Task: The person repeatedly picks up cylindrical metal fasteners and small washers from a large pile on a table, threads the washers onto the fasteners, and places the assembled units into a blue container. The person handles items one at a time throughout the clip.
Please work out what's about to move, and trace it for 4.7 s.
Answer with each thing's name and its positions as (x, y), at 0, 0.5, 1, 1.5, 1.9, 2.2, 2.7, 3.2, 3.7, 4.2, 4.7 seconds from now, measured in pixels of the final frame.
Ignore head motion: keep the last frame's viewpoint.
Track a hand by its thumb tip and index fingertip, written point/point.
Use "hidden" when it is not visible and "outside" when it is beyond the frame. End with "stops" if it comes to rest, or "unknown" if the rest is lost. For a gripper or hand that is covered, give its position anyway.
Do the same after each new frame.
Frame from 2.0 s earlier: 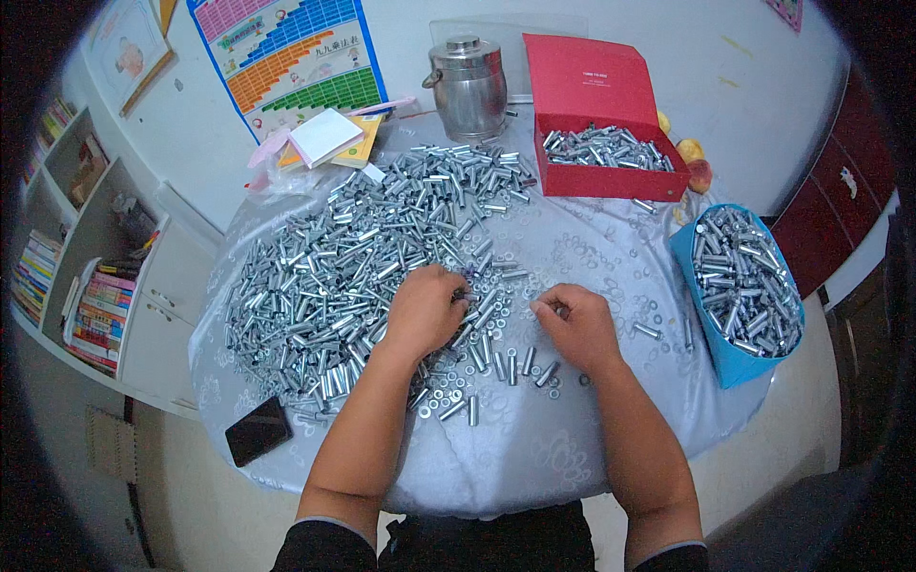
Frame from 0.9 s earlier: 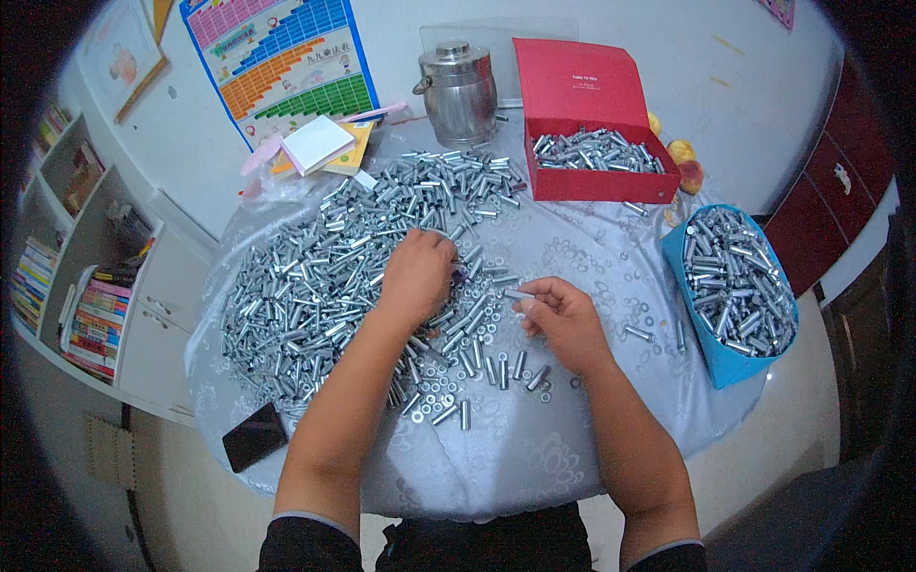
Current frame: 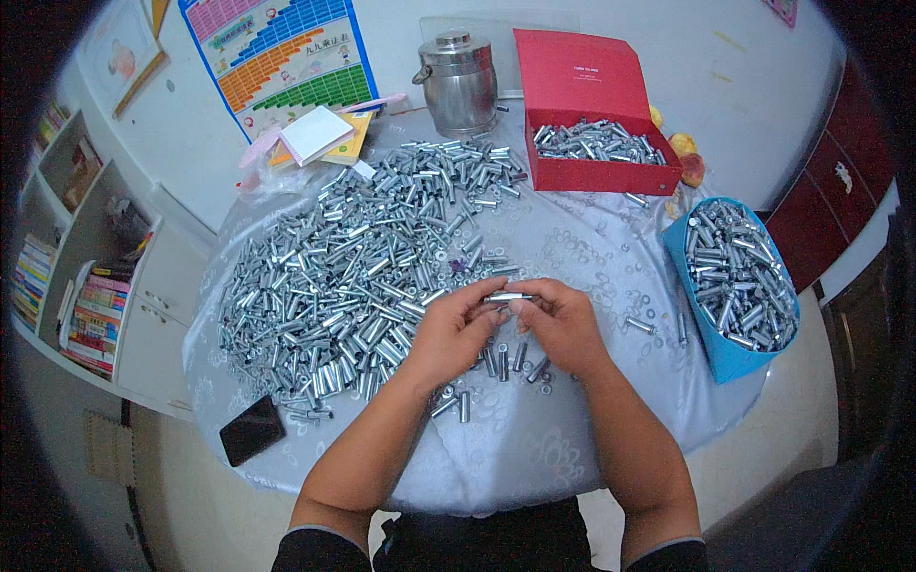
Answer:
silver anchor sleeve: (505, 297) (478, 289) (478, 292) (478, 293) (481, 294) (489, 301) (494, 304) (492, 301) (490, 299) (494, 295) (470, 287)
left hand: (497, 312)/(503, 290) (456, 286)/(468, 286) (461, 301)/(470, 291) (459, 301)/(468, 291) (461, 302)/(471, 291) (465, 305)/(480, 299) (469, 307)/(485, 302) unknown
right hand: (518, 305)/(512, 291) (536, 310)/(539, 300) (528, 319)/(532, 305) (525, 316)/(530, 308) (520, 312)/(525, 304) (520, 293)/(517, 287) (521, 290)/(514, 288) (521, 291)/(515, 293) (515, 295)/(510, 293) (516, 292)/(515, 288) (502, 321)/(500, 309)

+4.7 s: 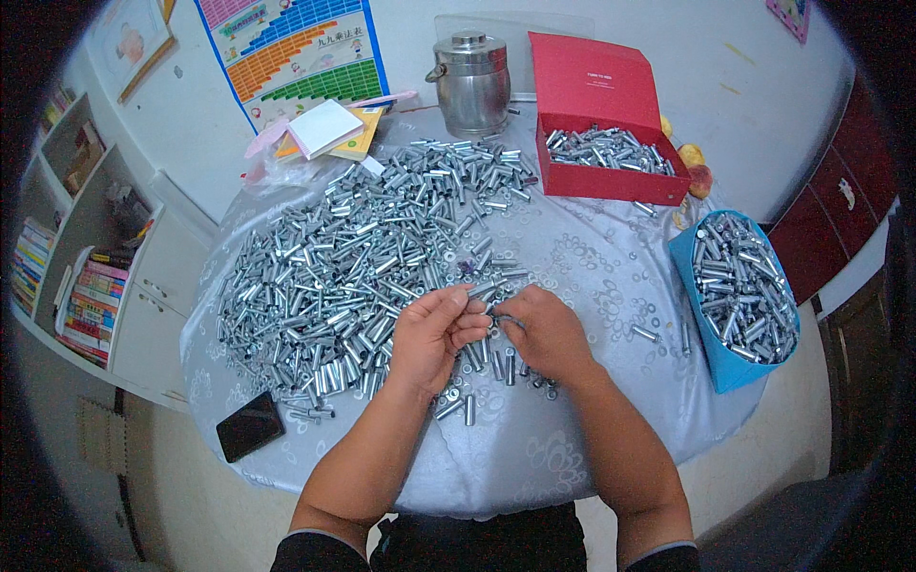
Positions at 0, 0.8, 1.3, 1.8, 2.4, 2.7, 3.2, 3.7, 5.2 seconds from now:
silver anchor sleeve: (479, 289) (484, 292) (489, 295) (489, 296) (494, 299) (497, 302) (501, 304) (499, 303) (479, 290)
left hand: (457, 294)/(472, 289) (461, 296)/(473, 292) (465, 300)/(476, 295) (466, 300)/(477, 295) (470, 303)/(481, 297) (474, 305)/(484, 299) (476, 306)/(487, 300) (476, 306)/(485, 297) (460, 296)/(468, 287)
right hand: (509, 324)/(508, 312) (512, 313)/(512, 305) (517, 298)/(521, 284) (515, 301)/(516, 280) (520, 297)/(517, 287) (521, 295)/(520, 298) (527, 290)/(526, 314) (527, 290)/(525, 320) (503, 337)/(506, 324)

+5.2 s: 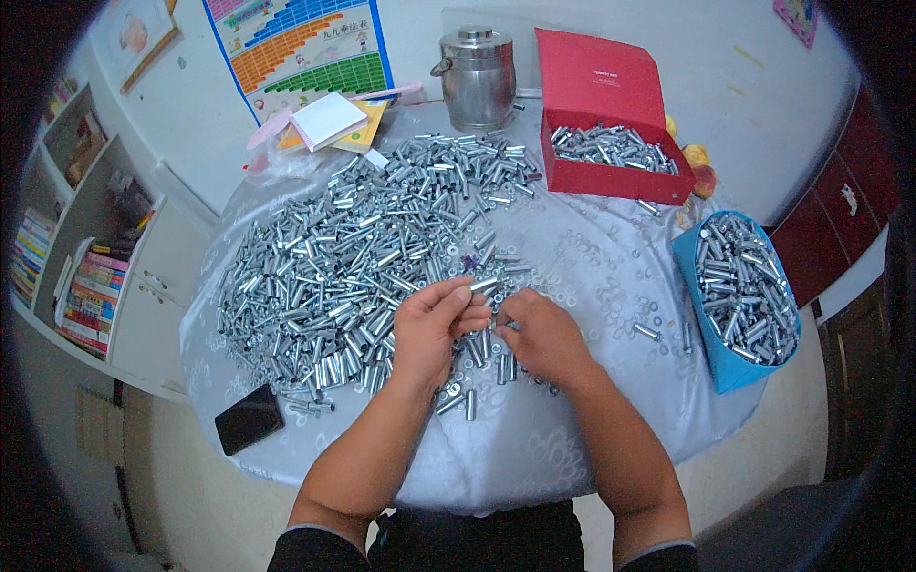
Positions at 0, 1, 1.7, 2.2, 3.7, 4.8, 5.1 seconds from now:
silver anchor sleeve: (482, 285) (496, 290) (508, 299) (508, 299) (510, 304) (598, 330) (663, 324)
small metal nut: hidden (516, 284) (528, 294) (527, 293) (529, 303) hidden hidden
left hand: (463, 290)/(471, 282) (474, 298)/(483, 288) (488, 308)/(495, 294) (490, 311)/(496, 295) (493, 315)/(498, 298) (576, 328)/(580, 318) (614, 313)/(620, 305)
right hand: (505, 333)/(509, 320) (527, 286)/(519, 278) (533, 290)/(529, 299) (535, 286)/(529, 296) (532, 291)/(529, 311) (613, 322)/(604, 332) (663, 339)/(656, 333)

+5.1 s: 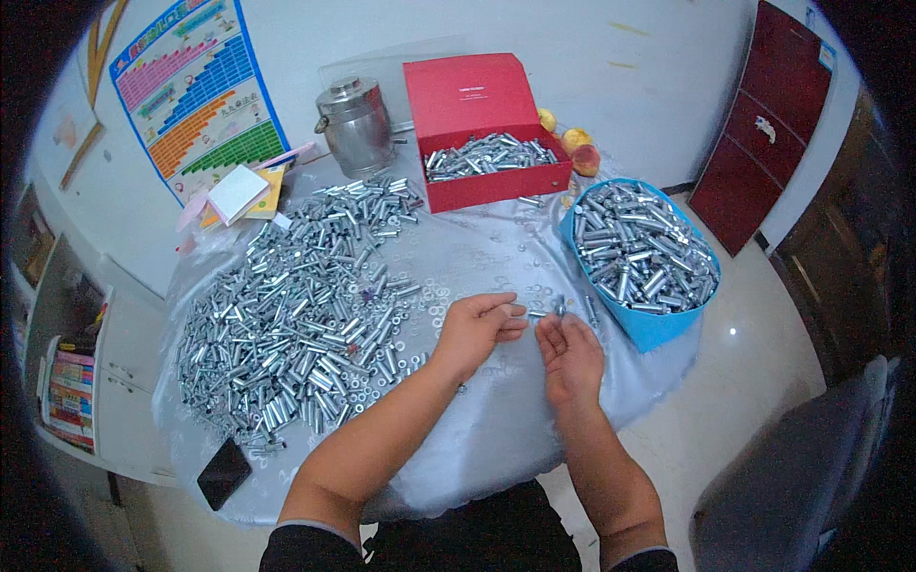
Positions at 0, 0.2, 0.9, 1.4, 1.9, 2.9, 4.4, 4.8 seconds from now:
left hand: (507, 307)/(515, 299) (491, 309)/(498, 301) (335, 320)/(340, 310) (325, 330)/(322, 313) (338, 347)/(337, 335) (338, 342)/(341, 331) (357, 340)/(352, 337) (345, 334)/(341, 330)
right hand: (566, 318)/(561, 314) (560, 321)/(564, 311) (422, 311)/(421, 299) (418, 314)/(422, 304) (420, 322)/(420, 313) (417, 313)/(413, 302) (373, 352)/(369, 328) (380, 351)/(371, 325)

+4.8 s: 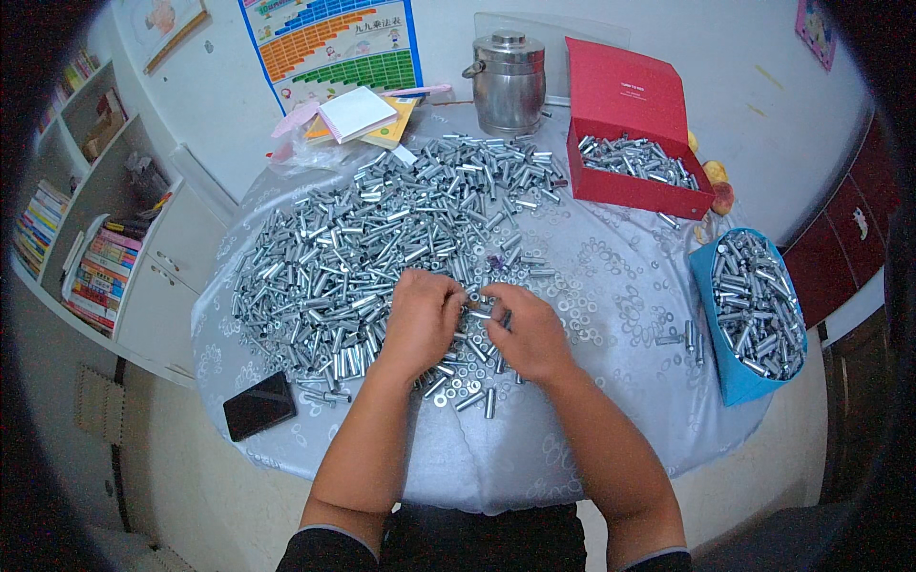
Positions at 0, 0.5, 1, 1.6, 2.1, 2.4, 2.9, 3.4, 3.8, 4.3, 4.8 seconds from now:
threaded steel bolt: hidden (445, 287) (439, 281) (430, 274) (497, 299) (497, 300) hidden hidden hidden hidden hidden
silver anchor sleeve: hidden hidden hidden hidden (521, 281) (520, 284) (491, 299) (494, 290) (483, 278) (490, 285) (504, 293)
left hand: (459, 298)/(454, 292) (442, 277)/(450, 266) (432, 274)/(438, 259) (431, 274)/(433, 258) (486, 313)/(496, 295) (486, 313)/(497, 298) (483, 308)/(486, 274) (484, 294)/(489, 285) (465, 283)/(472, 278) (468, 286)/(475, 281) (490, 300)/(495, 291)
right hand: (491, 327)/(491, 296) (491, 320)/(492, 305) (492, 319)/(489, 314) (486, 321)/(483, 310) (528, 283)/(527, 268) (527, 286)/(526, 270) (504, 308)/(502, 290) (519, 296)/(513, 293) (536, 293)/(535, 290) (566, 317)/(566, 311) (573, 306)/(574, 296)

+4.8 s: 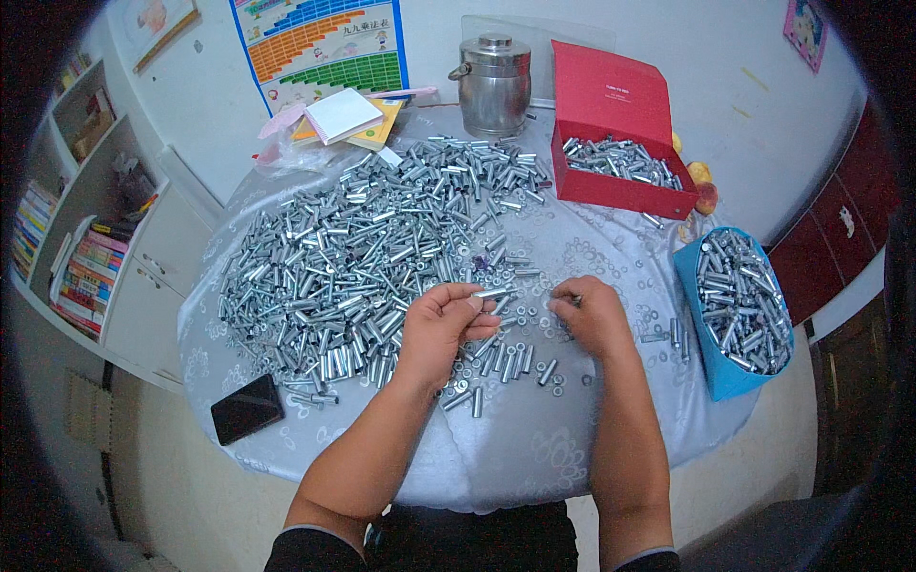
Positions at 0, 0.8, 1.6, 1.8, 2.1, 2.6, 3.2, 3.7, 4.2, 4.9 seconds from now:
small metal washer: hidden hidden (535, 312) (533, 316) (530, 312) (527, 291) (522, 289) (511, 292) hidden hidden
left hand: (475, 300)/(480, 291) (476, 301)/(488, 296) (468, 297)/(483, 294) (469, 298)/(483, 295) (470, 298)/(484, 296) (475, 303)/(488, 301) (473, 302)/(487, 302) (472, 302)/(488, 301) (452, 291)/(465, 286) (459, 293)/(472, 290)
right hand: (559, 305)/(559, 296) (529, 291)/(526, 289) (542, 313)/(545, 305) (538, 323)/(545, 315) (537, 316)/(540, 310) (537, 290)/(532, 285) (530, 291)/(524, 286) (523, 297)/(517, 291) (543, 335)/(542, 322) (522, 349)/(523, 339)

